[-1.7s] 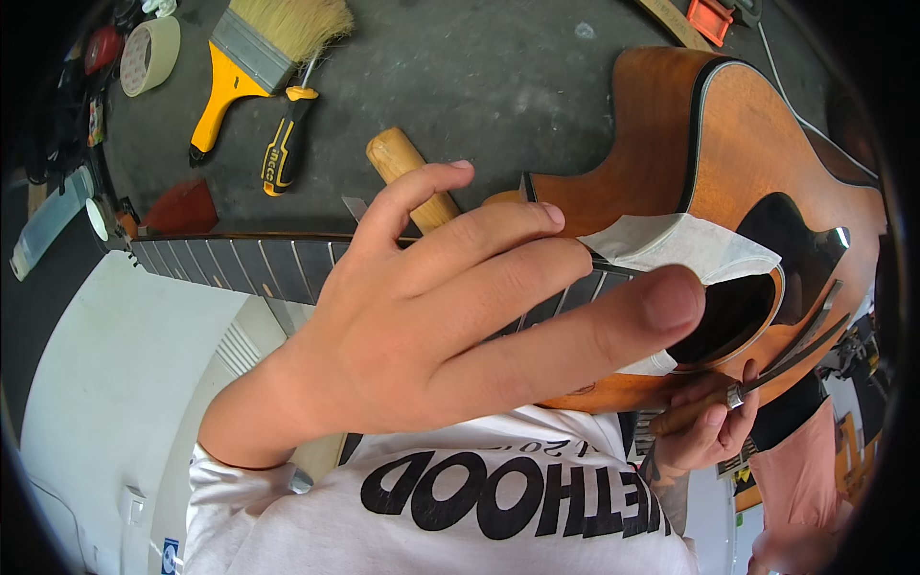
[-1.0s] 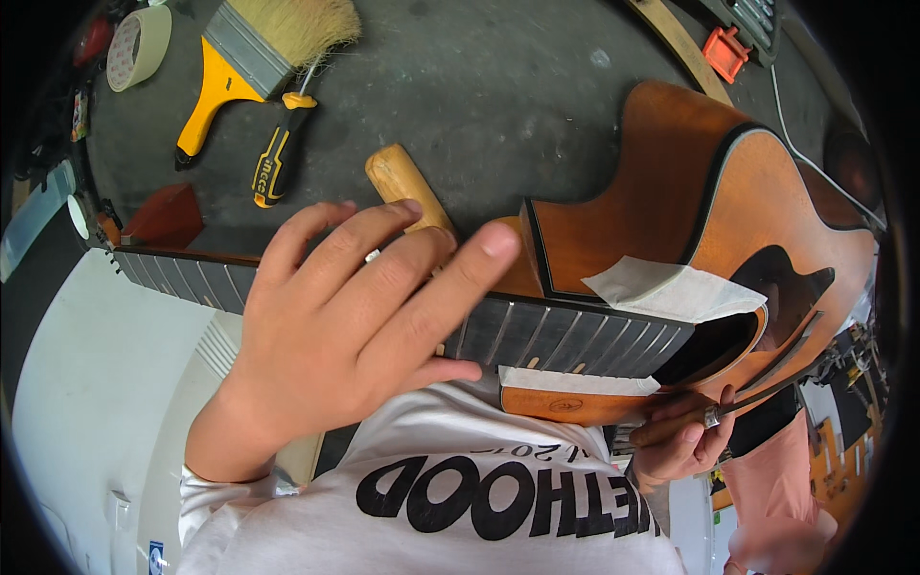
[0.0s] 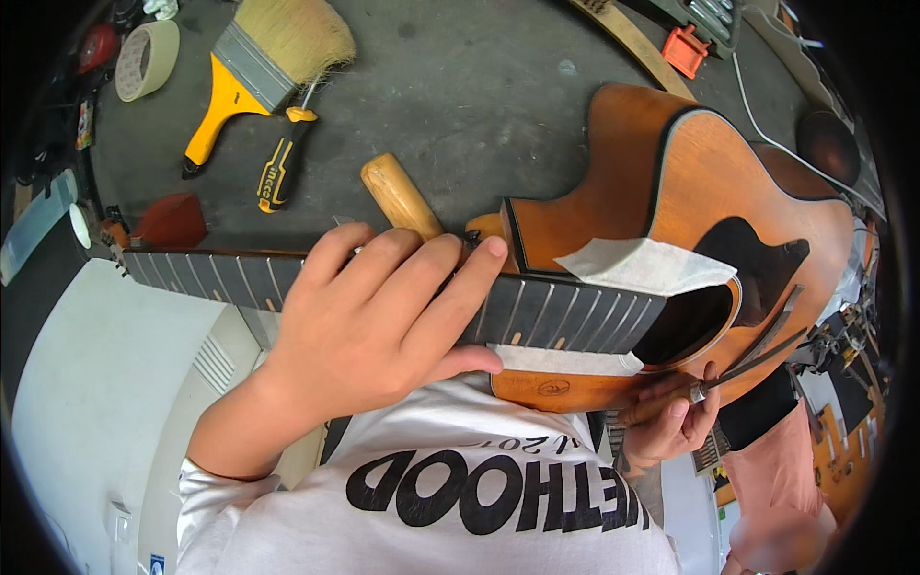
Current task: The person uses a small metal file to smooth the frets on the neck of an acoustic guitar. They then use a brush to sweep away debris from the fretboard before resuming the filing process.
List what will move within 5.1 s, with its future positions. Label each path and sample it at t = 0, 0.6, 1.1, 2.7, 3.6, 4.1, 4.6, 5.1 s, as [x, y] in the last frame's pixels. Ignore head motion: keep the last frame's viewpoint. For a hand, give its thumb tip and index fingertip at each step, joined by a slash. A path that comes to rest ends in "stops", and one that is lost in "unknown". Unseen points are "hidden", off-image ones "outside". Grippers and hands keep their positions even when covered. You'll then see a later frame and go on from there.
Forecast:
small metal file with wooden handle: [712, 384] [695, 341] [696, 325] [707, 344] [722, 366] [728, 370] [714, 375] [698, 342]
left hand: [490, 360]/[484, 243] [407, 307]/[388, 219] [290, 281]/[243, 212] [483, 320]/[553, 256] [321, 341]/[311, 325] [361, 337]/[356, 319] [540, 271]/[537, 246] [439, 232]/[435, 214]
right hand: [679, 406]/[710, 361] [664, 364]/[689, 328] [665, 344]/[691, 311] [683, 355]/[710, 324] [691, 380]/[721, 344] [705, 388]/[733, 353] [683, 388]/[714, 347] [666, 357]/[703, 326]

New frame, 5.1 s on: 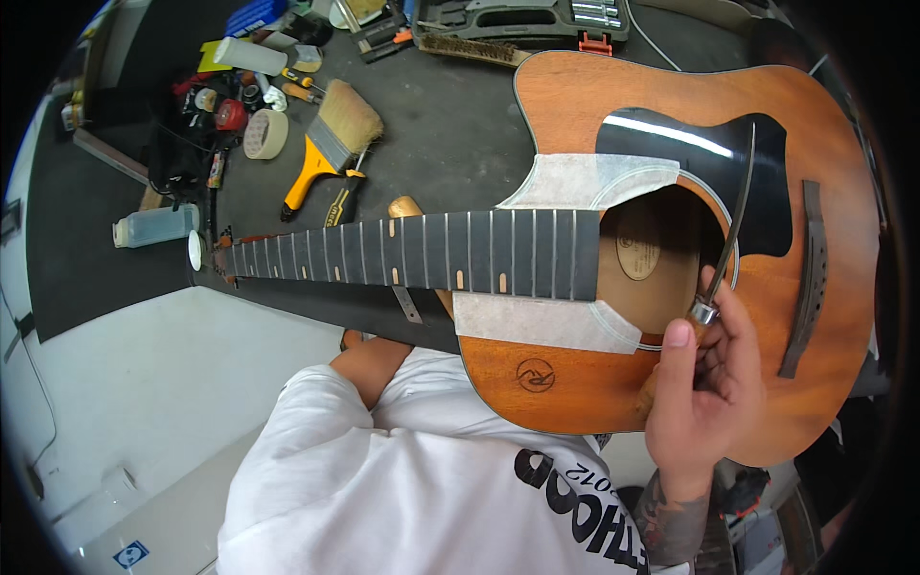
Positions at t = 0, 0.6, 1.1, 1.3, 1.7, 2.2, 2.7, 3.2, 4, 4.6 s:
small metal file with wooden handle: [712, 292] [738, 264] [741, 260] [726, 293] [680, 326] [566, 295] [542, 283] [546, 278] stops
left hand: [497, 315]/[497, 302] [399, 405]/[419, 379] [484, 274]/[509, 186] [480, 278]/[508, 202] [468, 298]/[507, 227] [482, 195]/[510, 154] [497, 213]/[508, 200] [499, 200]/[511, 192] [497, 223]/[507, 209] [494, 225]/[503, 209]
right hand: [678, 325]/[709, 271] [718, 280]/[731, 227] [720, 288]/[741, 240] [704, 316]/[732, 267] [654, 349]/[690, 290] [560, 332]/[569, 259] [562, 318]/[563, 277] [558, 333]/[571, 264] [563, 325]/[558, 263] [565, 323]/[551, 259]

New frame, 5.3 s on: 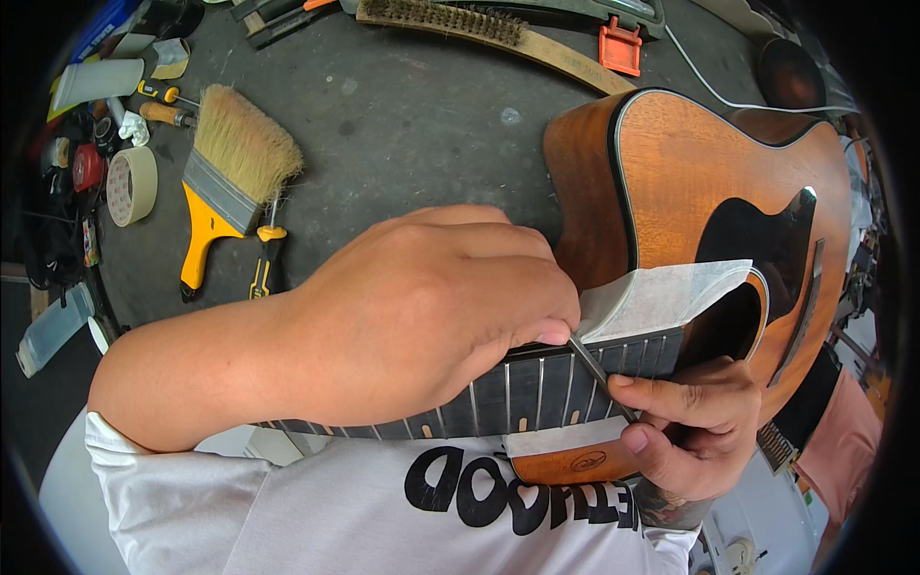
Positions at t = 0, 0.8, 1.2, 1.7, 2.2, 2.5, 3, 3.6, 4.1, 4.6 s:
small metal file with wooden handle: [621, 407] [626, 404] [623, 405] [625, 424] [625, 406] [622, 405] [557, 432] [532, 433] stops
left hand: [544, 342]/[551, 322] [545, 332]/[551, 316] [541, 339]/[547, 319] [538, 362]/[544, 346] [544, 332]/[546, 315] [538, 342]/[541, 326] [541, 293]/[565, 281] [567, 307]/[581, 279] [564, 308]/[579, 285] [570, 308]/[588, 281]
right hand: [634, 435]/[619, 382] [635, 421]/[620, 374] [634, 429]/[619, 377] [642, 433]/[621, 388] [631, 410]/[617, 369] [635, 427]/[617, 380] [523, 487]/[550, 407] [495, 467]/[500, 442] [489, 470]/[490, 450] [483, 466]/[486, 451]

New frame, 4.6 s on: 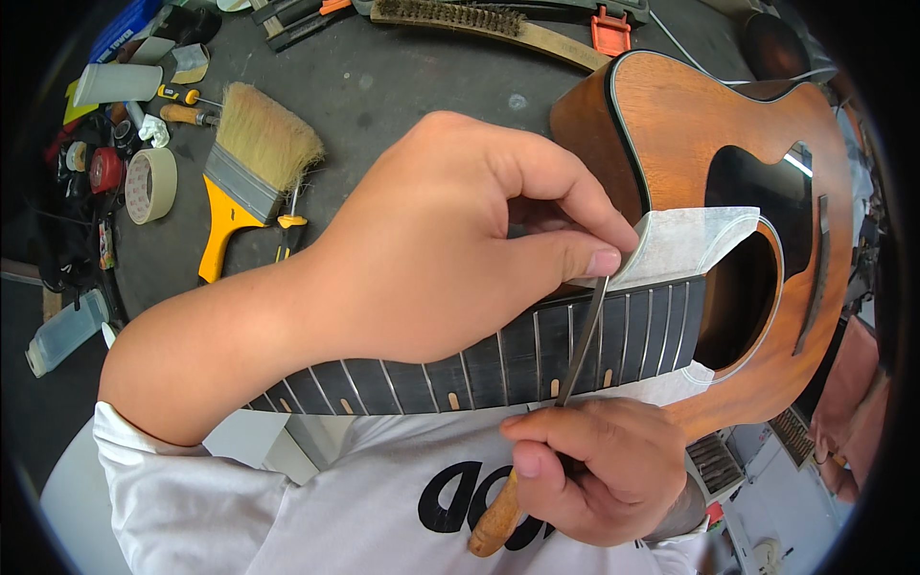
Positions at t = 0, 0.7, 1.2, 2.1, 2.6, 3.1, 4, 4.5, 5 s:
small metal file with wooden handle: [561, 402] [562, 400] [565, 401] [566, 407] [563, 411] [559, 421] [554, 420] stops
left hand: [591, 265]/[606, 238] [602, 252]/[604, 243] [606, 259]/[611, 250] [620, 254]/[612, 240] [617, 257]/[615, 242] [626, 263]/[627, 259] [628, 270]/[619, 261] [622, 264]/[612, 250] [621, 277]/[606, 262]
right hand: [513, 445]/[516, 428] [511, 434]/[519, 411] [513, 435]/[520, 416] [509, 449]/[520, 427] [499, 459]/[513, 431] [492, 465]/[510, 448] [486, 470]/[502, 455] [478, 471]/[497, 452] [480, 476]/[498, 458]

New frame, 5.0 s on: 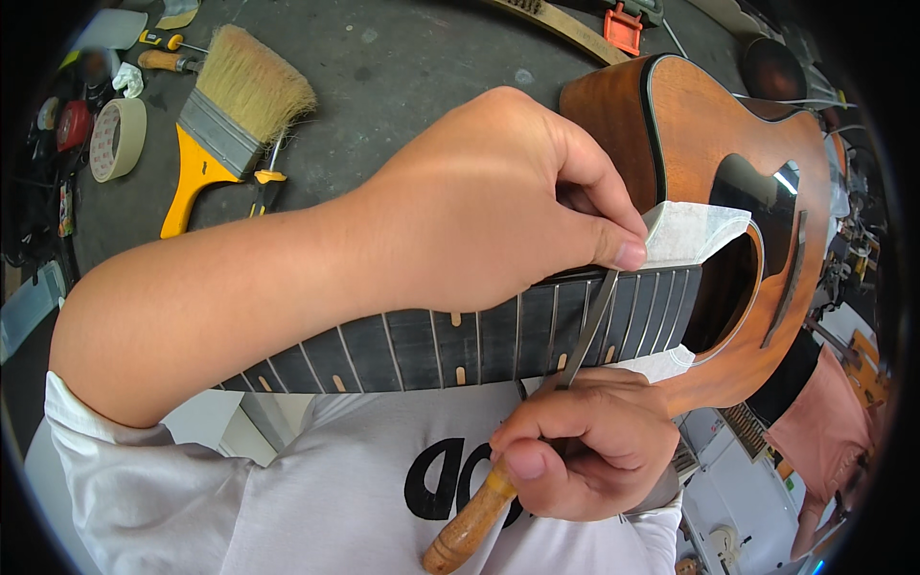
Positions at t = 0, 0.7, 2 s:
small metal file with wooden handle: [558, 392] [559, 393] [705, 413]
left hand: [627, 257]/[609, 241] [621, 259]/[611, 240] [541, 353]/[611, 270]
right hand: [487, 454]/[505, 434] [491, 454]/[506, 437] [666, 441]/[724, 387]

